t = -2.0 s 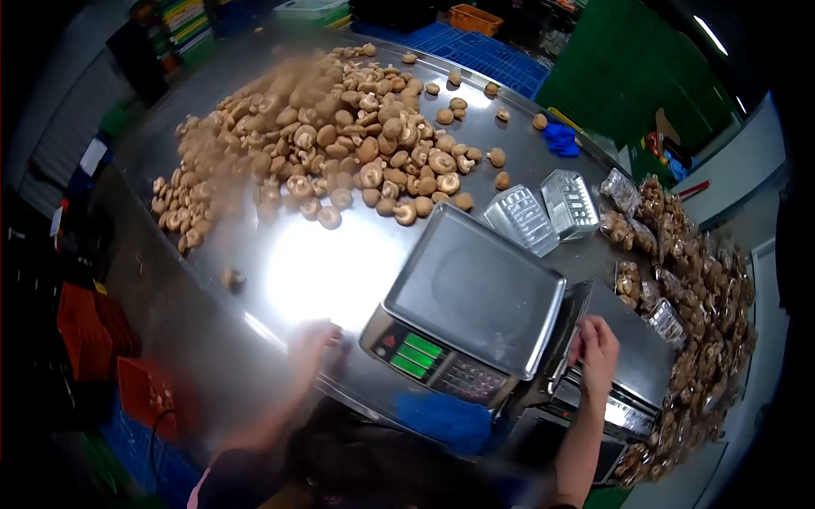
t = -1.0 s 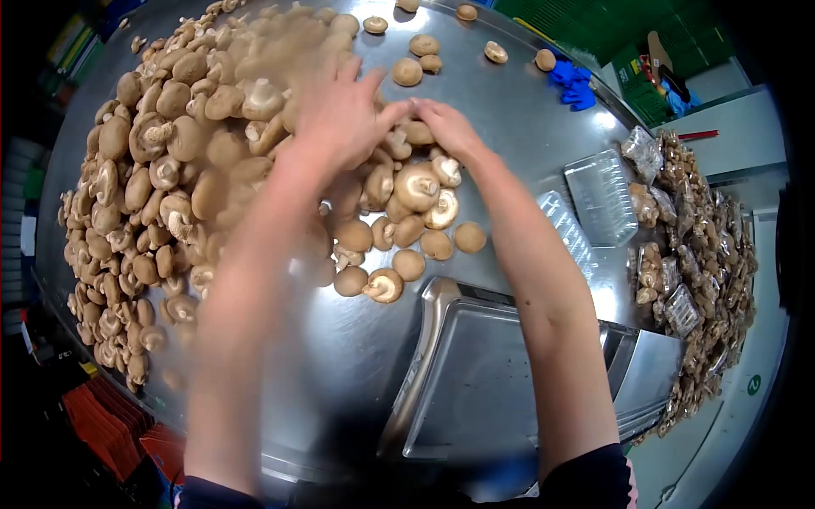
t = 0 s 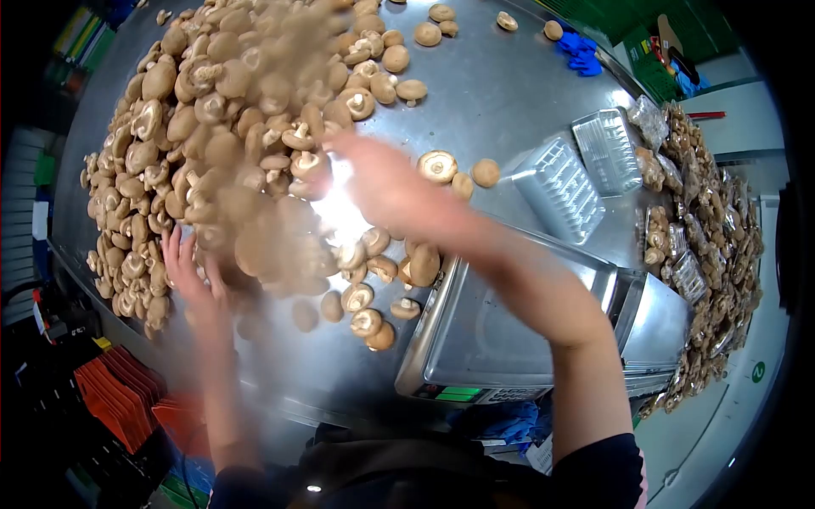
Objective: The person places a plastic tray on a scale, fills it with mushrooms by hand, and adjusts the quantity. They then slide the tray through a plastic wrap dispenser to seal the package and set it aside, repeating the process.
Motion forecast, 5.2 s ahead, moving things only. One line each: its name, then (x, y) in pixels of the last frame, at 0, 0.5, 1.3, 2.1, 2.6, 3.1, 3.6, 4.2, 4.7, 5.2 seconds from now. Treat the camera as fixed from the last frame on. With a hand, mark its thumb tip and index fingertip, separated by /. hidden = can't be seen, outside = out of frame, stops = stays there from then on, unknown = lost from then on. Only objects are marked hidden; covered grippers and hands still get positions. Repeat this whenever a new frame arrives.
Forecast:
clear plastic tray: (555, 188) (555, 188) (555, 188) (557, 185) (469, 374) (332, 394) (296, 312) (295, 310) (423, 326) (518, 341)
bunch of brown mushrooms: (299, 242) (351, 230) (285, 262) (273, 249) (261, 291) (261, 291) hidden hidden hidden hidden
brown mushroom: hidden hidden hidden hidden hidden hidden hidden hidden (366, 336) (477, 326)
large brown mushroom: hidden hidden hidden hidden hidden hidden hidden (290, 324) (429, 353) (535, 359)
brown mushroom with white stem: hidden hidden hidden hidden hidden hidden hidden hidden (490, 326) (560, 352)
left hand: (207, 254)/(192, 233) (390, 331)/(389, 305) (389, 337)/(398, 308) (304, 334)/(319, 312) (339, 435)/(293, 390) (317, 435)/(324, 426) (256, 334)/(258, 315) (259, 356)/(247, 328) (354, 387)/(350, 352) (459, 365)/(459, 338)
right hand: (316, 182)/(326, 149) (372, 204)/(403, 186) (498, 159)/(509, 166) (561, 227)/(591, 179) (467, 437)/(454, 350) (380, 415)/(375, 388) (326, 304)/(326, 284) (344, 328)/(338, 313) (482, 365)/(486, 342) (550, 375)/(566, 356)

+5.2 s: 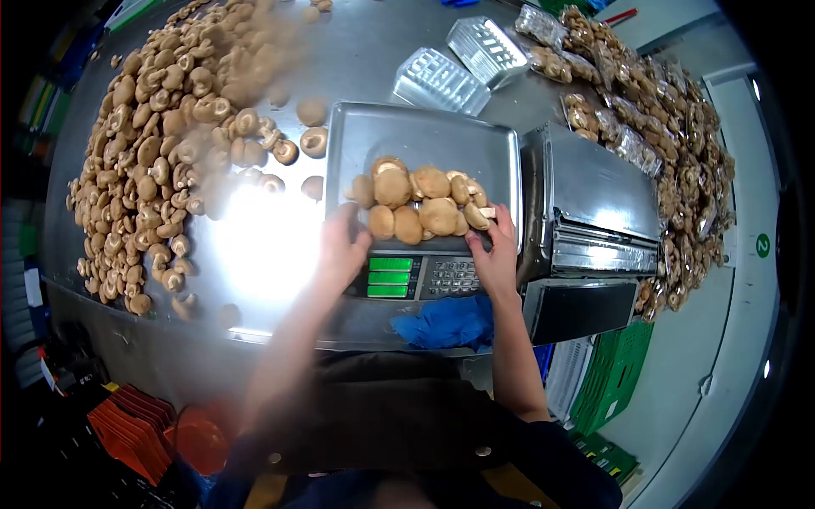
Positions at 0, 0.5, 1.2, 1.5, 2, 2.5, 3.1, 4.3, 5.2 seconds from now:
clear plastic tray: (420, 206) (429, 210) (426, 209) (426, 209) (426, 209) (426, 209) (426, 209) (442, 197) (441, 217)
brown mushroom: (363, 190) (347, 195) hidden hidden hidden hidden hidden hidden hidden
large brown mushroom: (439, 215) (437, 214) (437, 214) (437, 214) (410, 287) hidden hidden hidden hidden
brown mushroom with white stem: (478, 215) (487, 222) (490, 227) (490, 227) (490, 227) (487, 248) hidden hidden hidden
left hand: (358, 231)/(352, 206) (347, 212)/(337, 178) (259, 296)/(258, 289) (309, 276)/(284, 251) (396, 306)/(382, 264) (312, 314)/(324, 300) (258, 289)/(255, 285) (441, 220)/(437, 160) (291, 247)/(293, 234)
right hand: (471, 236)/(480, 211) (480, 238)/(496, 208) (386, 308)/(388, 278) (470, 255)/(504, 218) (425, 315)/(436, 278) (490, 273)/(511, 238) (476, 271)/(482, 251) (465, 220)/(486, 170) (491, 231)/(497, 209)

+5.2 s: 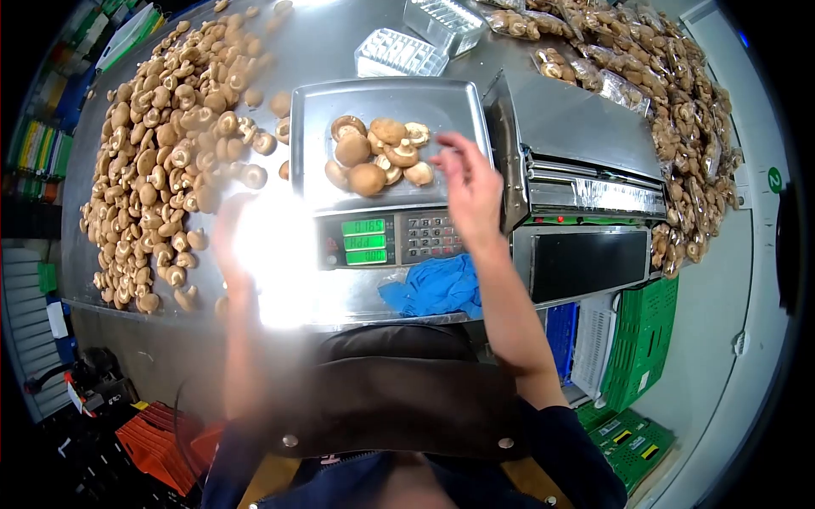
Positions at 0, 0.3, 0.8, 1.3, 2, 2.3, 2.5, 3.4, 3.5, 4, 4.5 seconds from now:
clear plastic tray: (379, 157) (381, 156) (398, 150) (607, 141) (632, 143) (632, 143) (632, 143) (609, 251) (606, 260) (520, 335) (585, 382)
sheet of clear plastic wrap: hidden hidden hidden (599, 198) (617, 199) (633, 208) (655, 123) (588, 251) (584, 261) (501, 339) (549, 388)
left hand: (253, 209)/(256, 199) (248, 215)/(237, 198) (335, 183)/(332, 160) (573, 147)/(564, 126) (591, 189)/(609, 179) (594, 205)/(594, 205) (639, 68)/(633, 59) (577, 239)/(570, 241) (564, 239)/(552, 249) (491, 328)/(482, 329) (616, 359)/(614, 331)
right hand: (433, 162)/(438, 142) (437, 160)/(440, 143) (457, 157)/(461, 137) (628, 154)/(627, 141) (661, 198)/(657, 188) (695, 218)/(691, 215) (706, 131)/(701, 115) (636, 239)/(636, 241) (641, 239)/(635, 248) (543, 315)/(534, 317) (550, 371)/(529, 368)

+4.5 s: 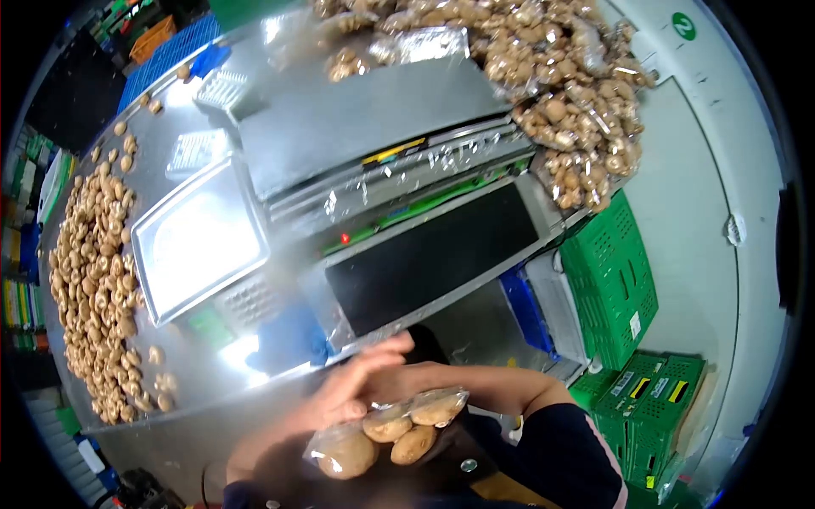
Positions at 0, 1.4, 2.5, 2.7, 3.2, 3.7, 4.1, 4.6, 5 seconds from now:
clear plastic tray: hidden (128, 209) (173, 173) (171, 172) (171, 169) (166, 170) (112, 363) (138, 359) (111, 324)
left hand: (386, 409)/(397, 366) (196, 382)/(175, 376) (131, 316)/(124, 305) (129, 325)/(115, 309) (147, 344)/(133, 333) (124, 348)/(110, 337) (120, 374)/(127, 368) (142, 380)/(144, 376) (120, 342)/(118, 336)
right hand: (352, 418)/(333, 416) (217, 199)/(234, 214) (189, 177)/(184, 140) (190, 178)/(184, 140) (189, 179)/(187, 138) (175, 155)/(171, 138) (116, 343)/(116, 336) (153, 344)/(157, 335) (117, 299)/(119, 299)

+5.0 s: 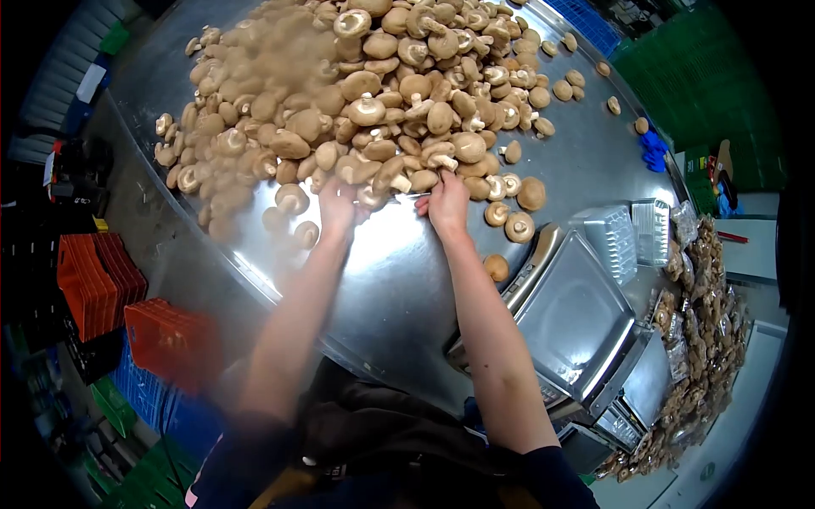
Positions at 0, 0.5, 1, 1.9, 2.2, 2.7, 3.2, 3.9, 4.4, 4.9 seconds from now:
clear plastic tray: (388, 181) (415, 244) (563, 340) (578, 355) (578, 355) (578, 355) (578, 355) (575, 350) (620, 406) (655, 404)
left hand: (350, 189)/(354, 178) (367, 262)/(370, 241) (521, 348)/(530, 328) (496, 284)/(506, 263) (499, 278)/(510, 262) (587, 379)/(609, 369) (528, 334)/(536, 312) (536, 340)/(541, 317) (589, 402)/(597, 384) (642, 395)/(646, 384)
right hand: (437, 180)/(429, 175) (471, 262)/(466, 243) (588, 361)/(592, 348) (602, 392)/(606, 383) (594, 390)/(597, 382) (605, 398)/(609, 390) (585, 392)/(606, 380) (593, 362)/(603, 348) (622, 406)/(635, 389) (655, 412)/(661, 402)

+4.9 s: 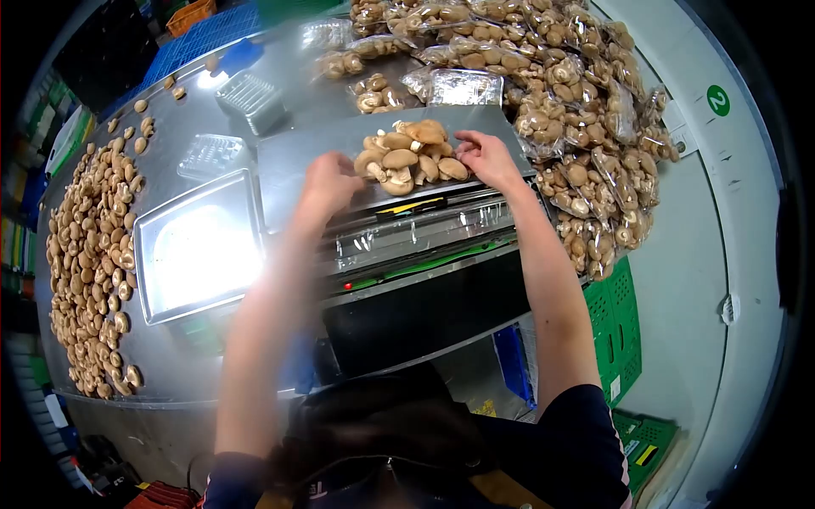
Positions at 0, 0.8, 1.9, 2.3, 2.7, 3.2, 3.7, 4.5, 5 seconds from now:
clear plastic tray: (407, 157) (422, 154) (433, 303) (400, 376) (350, 420) (310, 450) (396, 243) hidden hidden
sheet of clear plastic wrap: (420, 234) (435, 240) (427, 302) (400, 377) (349, 423) (315, 449) (397, 244) hidden hidden
left hand: (357, 181)/(349, 168) (294, 280)/(303, 277) (370, 295)/(364, 302) (296, 359)/(288, 385) (319, 395)/(324, 404) (313, 424)/(365, 418) (314, 342)/(337, 344) (161, 385)/(138, 381) (116, 349)/(95, 356)
right hand: (461, 156)/(456, 138) (555, 215)/(546, 211) (484, 265)/(485, 268) (482, 326)/(490, 351) (342, 410)/(332, 403) (340, 394)/(330, 382) (469, 192)/(443, 216) (304, 243)/(311, 251) (135, 299)/(141, 297)

